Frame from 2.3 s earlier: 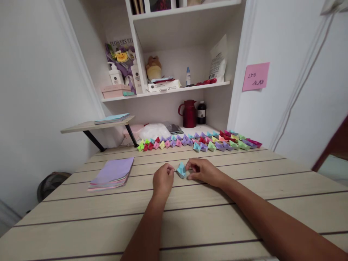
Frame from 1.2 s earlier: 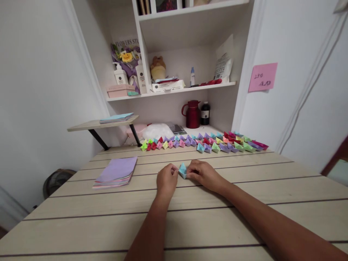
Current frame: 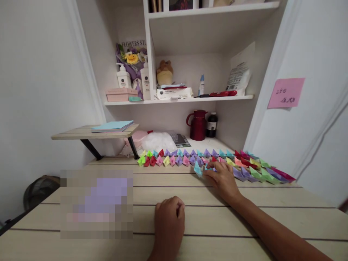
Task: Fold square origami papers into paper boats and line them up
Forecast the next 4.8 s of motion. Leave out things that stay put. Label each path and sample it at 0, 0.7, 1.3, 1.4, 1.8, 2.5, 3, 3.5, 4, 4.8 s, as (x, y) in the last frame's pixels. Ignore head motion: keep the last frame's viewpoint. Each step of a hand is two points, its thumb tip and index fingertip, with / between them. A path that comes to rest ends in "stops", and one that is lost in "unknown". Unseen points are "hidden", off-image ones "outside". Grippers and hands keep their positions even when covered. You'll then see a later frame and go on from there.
right hand: (206, 173)/(203, 175) (207, 174)/(205, 175) (208, 174)/(205, 175) (208, 175)/(205, 175) (208, 173)/(205, 171) (193, 188)/(192, 188) (199, 184)/(198, 185) (202, 185)/(199, 184) stops

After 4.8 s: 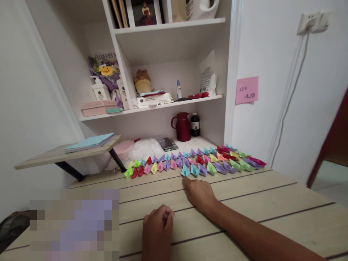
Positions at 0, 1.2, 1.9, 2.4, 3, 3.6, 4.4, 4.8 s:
purple origami sheet: (88, 224) (88, 224) (87, 225) (87, 224) (128, 199) (165, 213) (169, 204) (164, 201)
left hand: (172, 214)/(174, 223) (94, 215)/(101, 211) (91, 251)/(101, 214) (93, 234)/(100, 218) (122, 194)/(125, 194) (153, 195)/(151, 196) (167, 205)/(159, 184) (160, 201)/(156, 191)
right hand: (191, 188)/(188, 187) (178, 202)/(171, 199) (178, 203)/(172, 199) (177, 203)/(172, 199) (175, 201)/(168, 188) (181, 183)/(178, 172) (178, 197)/(175, 192) (177, 207)/(172, 188)

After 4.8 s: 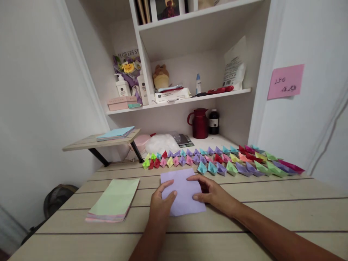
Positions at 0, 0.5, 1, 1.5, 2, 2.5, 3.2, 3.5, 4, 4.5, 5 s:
purple origami sheet: (183, 191) (183, 188) (183, 192) (185, 198) (186, 200) (201, 200) (212, 214) (221, 215) (218, 216) stops
left hand: (178, 191)/(173, 182) (176, 195)/(175, 181) (169, 185)/(166, 188) (174, 187)/(171, 191) (175, 186)/(172, 190) (172, 184)/(169, 189) (206, 218)/(215, 218) (218, 241)/(237, 238) (210, 227)/(224, 216) (209, 228)/(227, 228) (212, 231)/(231, 228)
right hand: (194, 199)/(189, 181) (195, 188)/(193, 184) (196, 185)/(199, 188) (193, 191)/(194, 190) (192, 196)/(195, 197) (209, 192)/(215, 198) (230, 223)/(227, 229) (236, 222)/(228, 219) (223, 206)/(227, 205) (231, 197)/(232, 201) (228, 208)/(239, 210)

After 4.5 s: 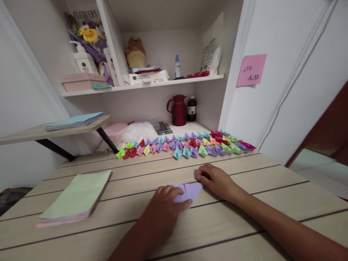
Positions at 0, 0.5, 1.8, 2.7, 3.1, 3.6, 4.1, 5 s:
purple origami sheet: (186, 193) (187, 194) (189, 198) (211, 210) (206, 203) (198, 197) (189, 196) (188, 194)
left hand: (178, 208)/(193, 204) (181, 210)/(197, 204) (178, 187)/(179, 195) (194, 214)/(203, 205) (200, 232)/(200, 207) (190, 219)/(190, 202) (194, 230)/(193, 205) (190, 224)/(196, 205)
right hand: (199, 177)/(200, 180) (195, 187)/(204, 188) (202, 169)/(196, 159) (202, 201)/(210, 207) (201, 184)/(195, 185) (212, 198)/(193, 187) (197, 192)/(199, 191) (202, 180)/(203, 175)

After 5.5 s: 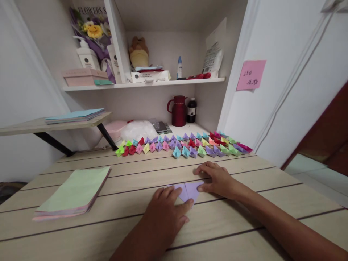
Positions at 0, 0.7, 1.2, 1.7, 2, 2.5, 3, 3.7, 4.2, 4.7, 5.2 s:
purple origami sheet: (188, 191) (186, 192) (189, 189) (187, 182) (188, 185) (184, 186) (188, 192) (192, 197) (195, 214) (192, 221) (194, 222)
left hand: (188, 221)/(194, 203) (190, 222)/(194, 206) (184, 205)/(190, 196) (185, 188)/(181, 189) (177, 184)/(176, 191) (174, 181)/(174, 194) (176, 183)/(172, 198) (182, 186)/(178, 197) (182, 197)/(185, 200) (177, 208)/(186, 207) (176, 209)/(185, 213)
right hand: (201, 189)/(197, 176) (190, 196)/(191, 188) (187, 189)/(196, 188) (186, 181)/(192, 186) (190, 175)/(195, 185) (198, 171)/(189, 167) (194, 185)/(187, 162) (192, 203)/(182, 172) (194, 202)/(192, 197) (203, 211)/(189, 207) (211, 213)/(189, 213)

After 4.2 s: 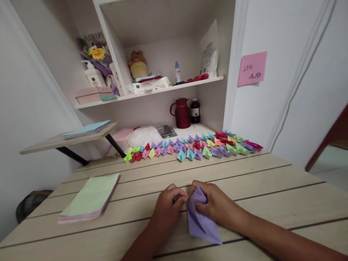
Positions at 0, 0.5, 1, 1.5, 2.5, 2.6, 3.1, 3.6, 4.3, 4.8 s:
purple origami sheet: (200, 218) (198, 225) (199, 225) (201, 230) (194, 229) stops
left hand: (186, 200)/(189, 203) (182, 211)/(190, 211) (181, 213)/(191, 217) (181, 217)/(192, 210) (189, 241)/(190, 221) (185, 237)/(190, 222) (184, 244)/(189, 225) (181, 248)/(177, 219) (177, 254)/(185, 246) (177, 253)/(181, 219)
right hand: (199, 206)/(196, 200) (209, 214)/(194, 211) (217, 217)/(193, 217) (215, 219)/(191, 225) (203, 222)/(201, 220) (202, 222)/(202, 219) (196, 218)/(198, 218) (199, 221)/(188, 215) (194, 226)/(196, 226) (188, 221)/(191, 215)

